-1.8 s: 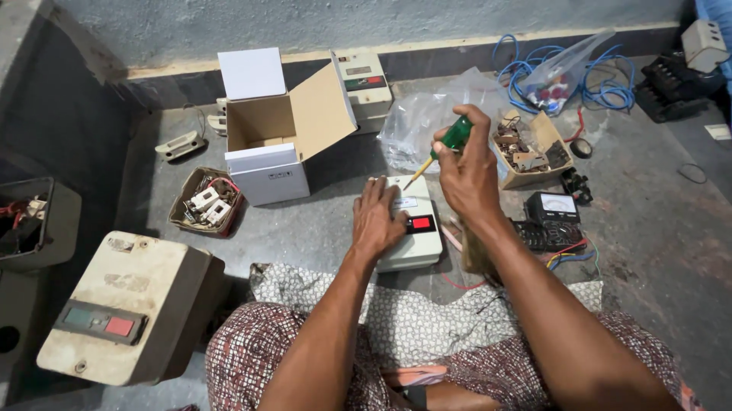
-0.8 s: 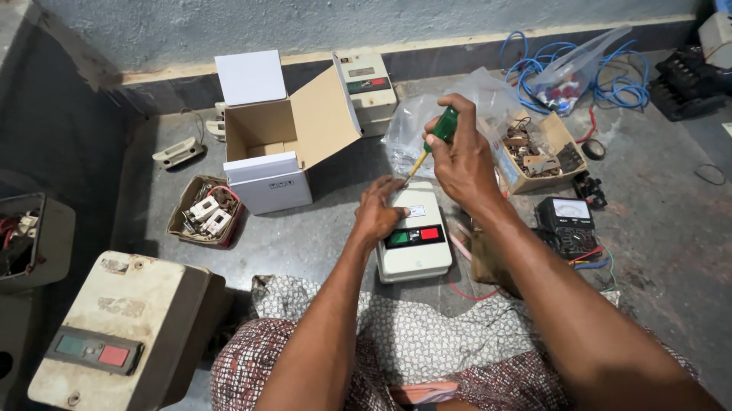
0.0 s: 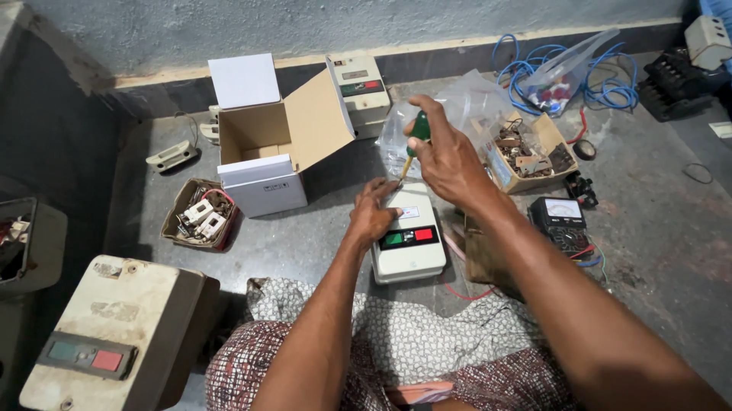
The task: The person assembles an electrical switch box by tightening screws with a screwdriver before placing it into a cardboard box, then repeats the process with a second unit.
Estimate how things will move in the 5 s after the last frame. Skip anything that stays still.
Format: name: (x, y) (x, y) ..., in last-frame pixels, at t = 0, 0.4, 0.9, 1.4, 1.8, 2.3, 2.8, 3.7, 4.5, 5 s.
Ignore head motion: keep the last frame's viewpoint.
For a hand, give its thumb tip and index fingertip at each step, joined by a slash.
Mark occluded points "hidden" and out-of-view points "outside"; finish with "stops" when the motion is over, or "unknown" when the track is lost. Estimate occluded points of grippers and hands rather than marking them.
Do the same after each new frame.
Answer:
right hand: (412, 136)/(416, 96) (407, 141)/(410, 107) (412, 135)/(406, 99) (407, 138)/(412, 109) (409, 137)/(406, 100) (418, 137)/(424, 104) (416, 136)/(414, 105) (406, 137)/(412, 109) (410, 139)/(412, 104) (406, 136)/(413, 114)

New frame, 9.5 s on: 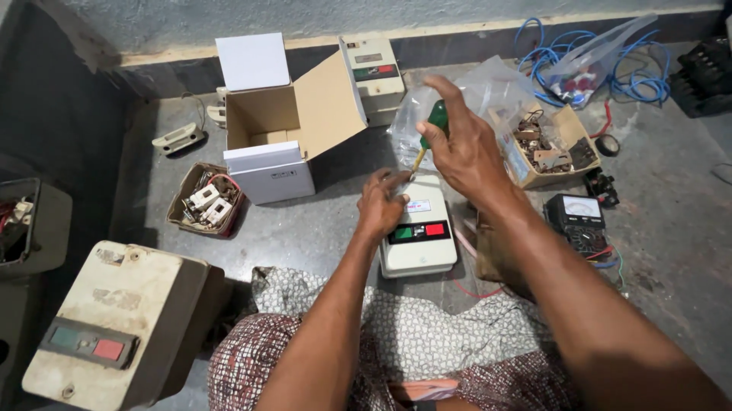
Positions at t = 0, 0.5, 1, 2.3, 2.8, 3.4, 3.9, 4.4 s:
green-handled screwdriver: (427, 139) (430, 139) (432, 140) (425, 141) (427, 140) (429, 139) (481, 149) hidden
left hand: (406, 200)/(406, 175) (404, 198)/(408, 173) (426, 163)/(422, 166) (414, 173)/(416, 168) (414, 173)/(417, 170) (418, 175)/(418, 168) (406, 220)/(379, 205) (421, 224)/(396, 194)
right hand: (420, 123)/(432, 87) (428, 122)/(434, 95) (428, 115)/(432, 105) (430, 82)/(435, 121) (435, 82)/(437, 120) (443, 75)/(431, 114) (524, 125)/(517, 146) (462, 221)/(470, 223)

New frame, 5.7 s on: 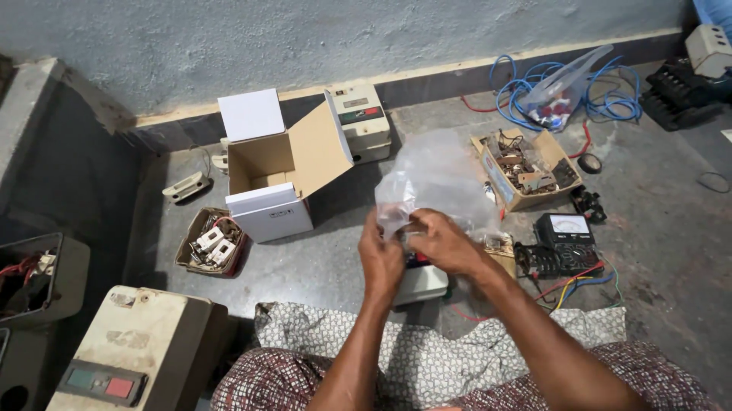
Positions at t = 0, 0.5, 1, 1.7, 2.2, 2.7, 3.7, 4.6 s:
clear plastic bag: (435, 186) (430, 179) (407, 170) (394, 182) (386, 185) (382, 182) (412, 188) (406, 179)
left hand: (391, 234)/(384, 203) (366, 202)/(378, 204) (382, 205)/(381, 199) (374, 208)/(377, 204) (371, 212)/(371, 205) (367, 215)/(377, 203) (363, 224)/(376, 238) (350, 222)/(351, 215)
right hand: (410, 238)/(401, 227) (427, 214)/(444, 170) (417, 212)/(413, 198) (419, 223)/(433, 213) (420, 213)/(429, 214) (401, 218)/(403, 214) (433, 272)/(439, 222) (461, 205)/(450, 189)

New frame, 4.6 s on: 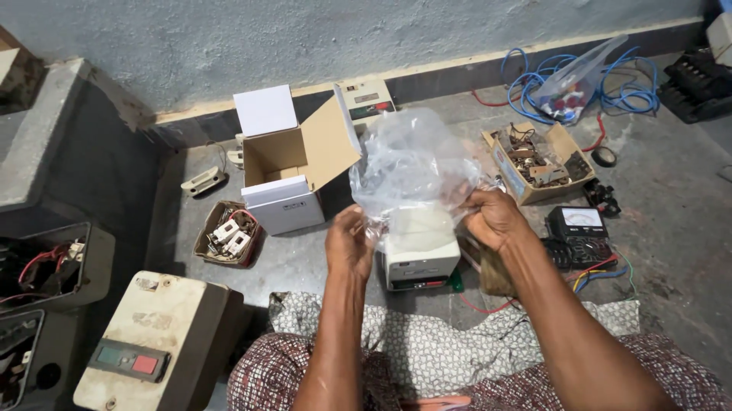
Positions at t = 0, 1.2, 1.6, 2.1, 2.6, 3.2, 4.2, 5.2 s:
clear plastic bag: (412, 169) (400, 185) (407, 199) (405, 196) (401, 199) (401, 203) (417, 222) (417, 244)
left hand: (357, 212)/(359, 205) (358, 211)/(357, 209) (359, 227)/(367, 230) (369, 230)/(364, 215) (362, 231)/(365, 221) (371, 246)/(379, 231) (376, 258)/(372, 248) (369, 243)/(361, 239)
right hand: (467, 195)/(456, 179) (453, 204)/(443, 204) (463, 227)/(463, 230) (456, 229)/(453, 209) (465, 228)/(467, 211) (462, 250)/(455, 244) (455, 277)/(454, 261) (465, 249)/(449, 236)

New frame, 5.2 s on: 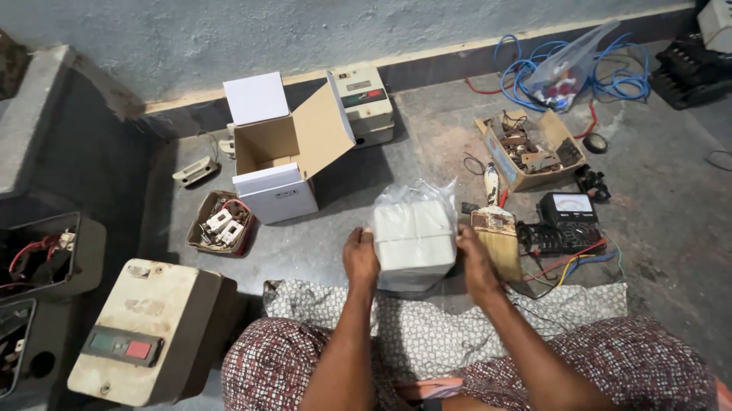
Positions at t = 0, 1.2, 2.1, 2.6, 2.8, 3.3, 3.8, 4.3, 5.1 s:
small white switch box with red and green buttons: (414, 241) (419, 238) (421, 239) (414, 236) (404, 228) (396, 212) stops
clear plastic bag: (414, 231) (416, 227) (413, 227) (405, 229) (397, 224) (396, 197) (396, 194) (392, 197) (397, 205)
left hand: (366, 230)/(359, 227) (406, 251)/(409, 262) (381, 238)/(375, 234) (376, 241)/(360, 239) (404, 256)/(374, 257) (381, 221)/(356, 209) (371, 231)/(353, 225) (359, 231)/(354, 231) (350, 206)/(340, 193)
right hand: (460, 234)/(446, 222) (446, 202)/(455, 198) (461, 198)/(433, 202) (453, 202)/(436, 210) (447, 191)/(445, 194) (436, 218)/(435, 215) (438, 203)/(427, 200) (436, 199)/(428, 205) (455, 156)/(444, 162)

